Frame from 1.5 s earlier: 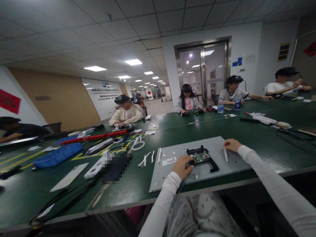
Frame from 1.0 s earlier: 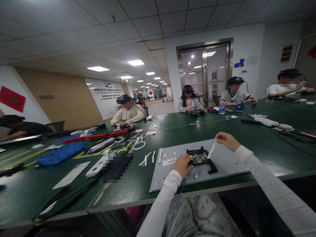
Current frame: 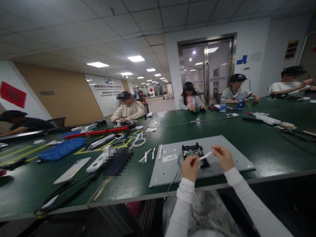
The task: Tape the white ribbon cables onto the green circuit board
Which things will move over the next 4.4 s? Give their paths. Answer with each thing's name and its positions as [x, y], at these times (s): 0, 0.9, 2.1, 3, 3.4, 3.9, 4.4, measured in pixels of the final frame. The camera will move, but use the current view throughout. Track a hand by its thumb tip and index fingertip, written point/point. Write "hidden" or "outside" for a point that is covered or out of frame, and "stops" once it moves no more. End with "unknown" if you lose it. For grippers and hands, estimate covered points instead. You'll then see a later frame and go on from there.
left hand: [198, 160]/[199, 158] [196, 162]/[199, 160] [195, 163]/[199, 161] [195, 164]/[199, 162] [195, 166]/[201, 165] stops
right hand: [213, 151]/[212, 149] [216, 150]/[212, 151] [211, 154]/[211, 152] [212, 154]/[211, 152] [211, 154]/[211, 152] [211, 157]/[210, 155] [211, 159]/[209, 156]

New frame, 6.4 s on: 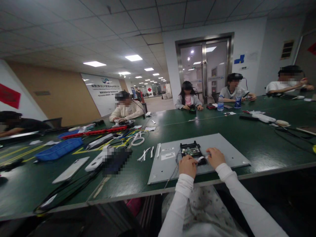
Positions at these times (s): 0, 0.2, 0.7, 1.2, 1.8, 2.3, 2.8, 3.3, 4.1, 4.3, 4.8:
white tape strip: [159, 150] [159, 150] [159, 150] [159, 150] [159, 150] [159, 148] [159, 148] [163, 148] [158, 143] [154, 143] [168, 142]
left hand: [193, 163]/[198, 163] [193, 163]/[198, 164] [192, 162]/[197, 163] [193, 163]/[199, 163] [192, 164]/[197, 164] [159, 151]/[159, 149] [164, 155]/[162, 152] [164, 155]/[163, 151] [159, 151]/[159, 147] [154, 151]/[154, 147] [167, 151]/[168, 146]
right hand: [210, 156]/[207, 152] [211, 156]/[207, 153] [209, 155]/[207, 153] [207, 156]/[206, 153] [212, 156]/[206, 154] [212, 157]/[207, 154] [210, 157]/[206, 154] [208, 157]/[206, 154] [171, 177]/[172, 170] [165, 176]/[168, 170] [166, 174]/[164, 167]

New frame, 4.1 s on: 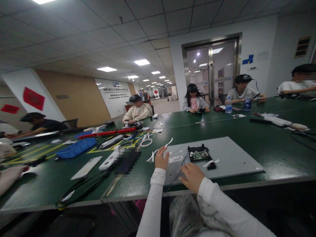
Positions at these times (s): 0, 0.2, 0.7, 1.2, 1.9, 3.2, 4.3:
white tape strip: [167, 144] [164, 144] [177, 143] [181, 149] [184, 155] [181, 153] [182, 156]
left hand: [168, 152]/[168, 148] [164, 152]/[164, 148] [176, 152]/[177, 147] [178, 157]/[181, 152] [182, 161]/[186, 157] [174, 156]/[175, 154] [173, 157]/[175, 155]
right hand: [181, 178]/[181, 171] [175, 176]/[177, 171] [175, 175]/[173, 168] [192, 161]/[189, 155] [195, 161]/[193, 151] [195, 162]/[191, 150] [195, 162]/[190, 156]

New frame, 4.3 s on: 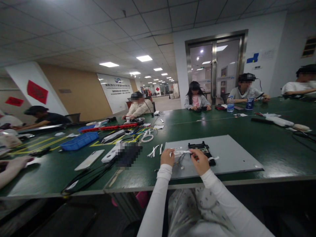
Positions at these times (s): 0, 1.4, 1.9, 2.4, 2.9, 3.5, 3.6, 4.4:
white tape strip: [182, 152] [182, 156] [183, 157] [183, 157] [183, 157] [184, 157] stops
left hand: [173, 153]/[175, 151] [175, 156]/[177, 152] [176, 156]/[178, 155] [177, 156]/[178, 155] [177, 157]/[177, 154] [177, 156]/[177, 153] [178, 156]/[179, 151] [181, 160]/[186, 159]
right hand: [194, 158]/[189, 151] [192, 161]/[189, 160] stops

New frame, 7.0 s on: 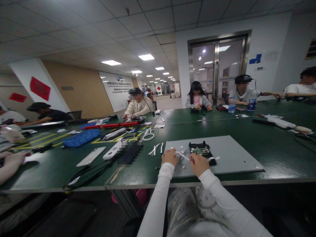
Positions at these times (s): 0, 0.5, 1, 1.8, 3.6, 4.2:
white tape strip: [161, 148] [161, 148] [162, 145] [166, 143] hidden [182, 138]
left hand: [174, 157]/[176, 151] [176, 157]/[177, 152] [163, 147]/[161, 144] [165, 150]/[166, 149] unknown
right hand: [193, 161]/[191, 160] [194, 163]/[190, 160] [193, 162]/[189, 159] [194, 162]/[189, 159] [192, 147]/[189, 144] [208, 137]/[210, 135]

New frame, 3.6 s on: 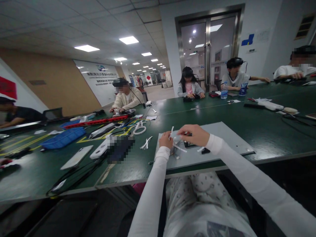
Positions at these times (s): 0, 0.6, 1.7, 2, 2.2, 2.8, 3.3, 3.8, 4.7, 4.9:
white tape strip: hidden [174, 130] [183, 133] [186, 134] [188, 134] [187, 135] [184, 132] stops
right hand: [183, 140]/[180, 137] [201, 126]/[202, 124] [187, 130]/[186, 127] [190, 132]/[189, 130] [191, 132]/[191, 131] [191, 132]/[191, 131] [191, 130]/[190, 130] [190, 131]/[187, 131] [188, 134]/[183, 129] [188, 134]/[184, 131]

